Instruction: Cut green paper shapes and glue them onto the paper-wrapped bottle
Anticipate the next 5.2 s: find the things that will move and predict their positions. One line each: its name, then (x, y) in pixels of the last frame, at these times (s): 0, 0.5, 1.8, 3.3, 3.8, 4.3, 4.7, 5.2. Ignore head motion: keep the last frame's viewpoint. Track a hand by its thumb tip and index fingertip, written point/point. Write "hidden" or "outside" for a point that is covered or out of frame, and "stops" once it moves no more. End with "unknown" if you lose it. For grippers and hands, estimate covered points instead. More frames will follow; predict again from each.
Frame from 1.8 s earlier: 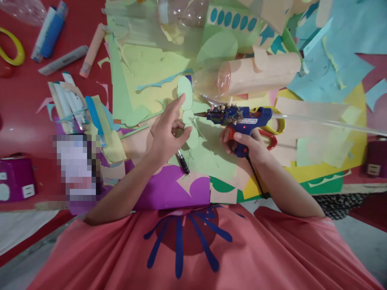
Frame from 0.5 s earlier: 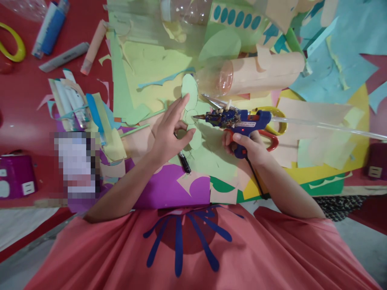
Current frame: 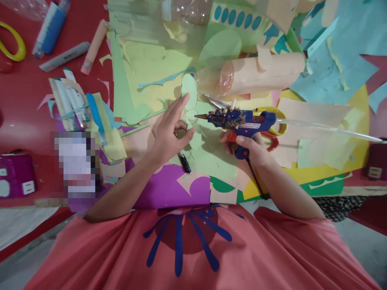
blue hot glue gun: (246, 126) (242, 126) (243, 127) (240, 129) (239, 129) (241, 128) (312, 123) (320, 121)
light green paper propeller cutout: (191, 111) (192, 112) (189, 111) (193, 108) (193, 109) (189, 110) (187, 109) (184, 107)
left hand: (195, 134)/(188, 95) (196, 135)/(190, 96) (193, 131)/(186, 93) (198, 135)/(196, 98) (197, 136)/(196, 96) (193, 130)/(186, 91) (188, 127)/(182, 93) (186, 125)/(175, 89)
right hand: (234, 138)/(225, 145) (231, 137)/(223, 144) (231, 135)/(229, 144) (229, 139)/(227, 147) (227, 139)/(227, 147) (228, 138)/(227, 145) (293, 136)/(284, 132) (325, 125)/(334, 137)

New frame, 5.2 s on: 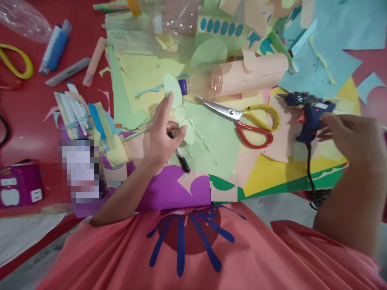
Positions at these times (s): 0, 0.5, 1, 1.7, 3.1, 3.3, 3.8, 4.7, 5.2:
peach paper-wrapped bottle with purple cap: (236, 77) (231, 80) (248, 109) (238, 132) (241, 132) (241, 133) (230, 149) (229, 149) (226, 152)
light green paper propeller cutout: (180, 110) (170, 109) (171, 111) (184, 113) (185, 124) (186, 124) (189, 119) (189, 119) (186, 122)
left hand: (183, 127)/(169, 94) (176, 126)/(163, 94) (179, 127)/(164, 94) (189, 137)/(188, 106) (181, 135)/(181, 104) (176, 132)/(188, 116) (180, 134)/(194, 120) (179, 131)/(192, 122) (183, 132)/(195, 121)
right hand: (318, 118)/(327, 129) (232, 95)/(224, 67) (238, 122)/(241, 95) (231, 139)/(230, 118) (235, 138)/(234, 117) (234, 140)/(236, 120) (219, 158)/(231, 137) (217, 157)/(228, 138) (215, 160)/(226, 142)

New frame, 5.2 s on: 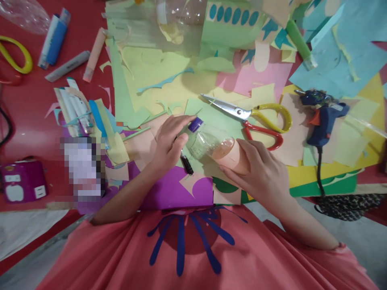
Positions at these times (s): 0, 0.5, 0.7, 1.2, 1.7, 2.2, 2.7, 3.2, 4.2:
peach paper-wrapped bottle with purple cap: (233, 155) (234, 154) (235, 153) (237, 151) (231, 157) (230, 157) (236, 152) (235, 155) (227, 126)
light green paper propeller cutout: (190, 122) (192, 120) (194, 118) (197, 115) (190, 124) (189, 124) (196, 116) (192, 121) (174, 127)
left hand: (187, 133)/(200, 121) (186, 132)/(200, 120) (186, 130)/(199, 120) (185, 134)/(198, 121) (189, 137)/(199, 118) (192, 139)/(198, 118) (191, 133)/(200, 115) (188, 127)/(194, 120) (176, 118)/(175, 107)
right hand: (219, 163)/(233, 143) (220, 163)/(235, 142) (221, 161)/(236, 140) (221, 159)/(238, 137) (218, 162)/(234, 144) (217, 162)/(230, 145) (220, 162)/(237, 139) (222, 164)/(237, 141) (220, 135)/(222, 113)

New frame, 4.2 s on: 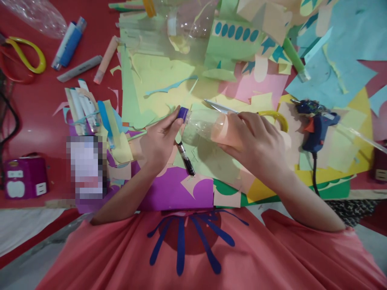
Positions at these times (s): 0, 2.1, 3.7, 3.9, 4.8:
peach paper-wrapped bottle with purple cap: (229, 130) (203, 114) (207, 97) (202, 105) (204, 114)
light green paper propeller cutout: (178, 129) (208, 169) (217, 165) (199, 172) (200, 170)
left hand: (180, 120)/(179, 110) (203, 151)/(209, 124) unknown
right hand: (222, 138)/(224, 117) (186, 51)/(183, 66) (207, 138)/(199, 116) (216, 135)/(210, 102) (213, 135)/(212, 104)

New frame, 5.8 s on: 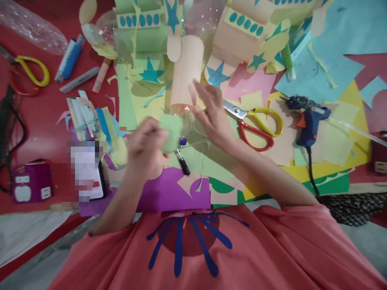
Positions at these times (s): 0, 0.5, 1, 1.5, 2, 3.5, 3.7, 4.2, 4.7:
peach paper-wrapped bottle with purple cap: (186, 87) (175, 82) stops
light green paper propeller cutout: (184, 146) (162, 137) (137, 127) stops
light green rounded paper strip: (168, 127) (199, 130) (196, 133) (198, 134) (196, 137) (201, 140) (200, 140) (193, 136) (196, 140)
right hand: (191, 109)/(188, 88) (205, 125)/(205, 129) (196, 139)/(200, 125) (197, 138)/(199, 128) (197, 137)/(199, 132) (199, 133)/(200, 130) (198, 136)/(200, 133) (195, 141)/(198, 138) (193, 141)/(201, 140)

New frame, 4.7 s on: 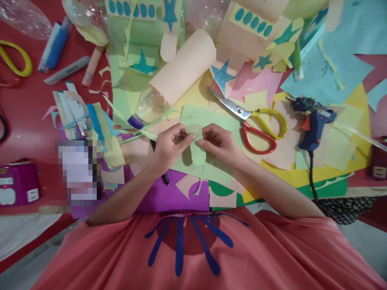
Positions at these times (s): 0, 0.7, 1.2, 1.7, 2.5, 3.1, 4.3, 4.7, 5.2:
left hand: (202, 137)/(191, 139) (207, 141)/(191, 148) (207, 142)/(190, 146) (205, 137)/(190, 146) (205, 140)/(188, 146) (205, 142)/(191, 144) (196, 131)/(187, 135) (202, 136)/(190, 135) (202, 144)/(193, 144)
right hand: (194, 142)/(201, 142) (203, 132)/(210, 138) (202, 133)/(210, 138) (201, 131)/(208, 140) (194, 138)/(210, 145) (204, 131)/(211, 139) (195, 144)/(196, 135) (202, 143)/(201, 136) (204, 133)/(208, 136)

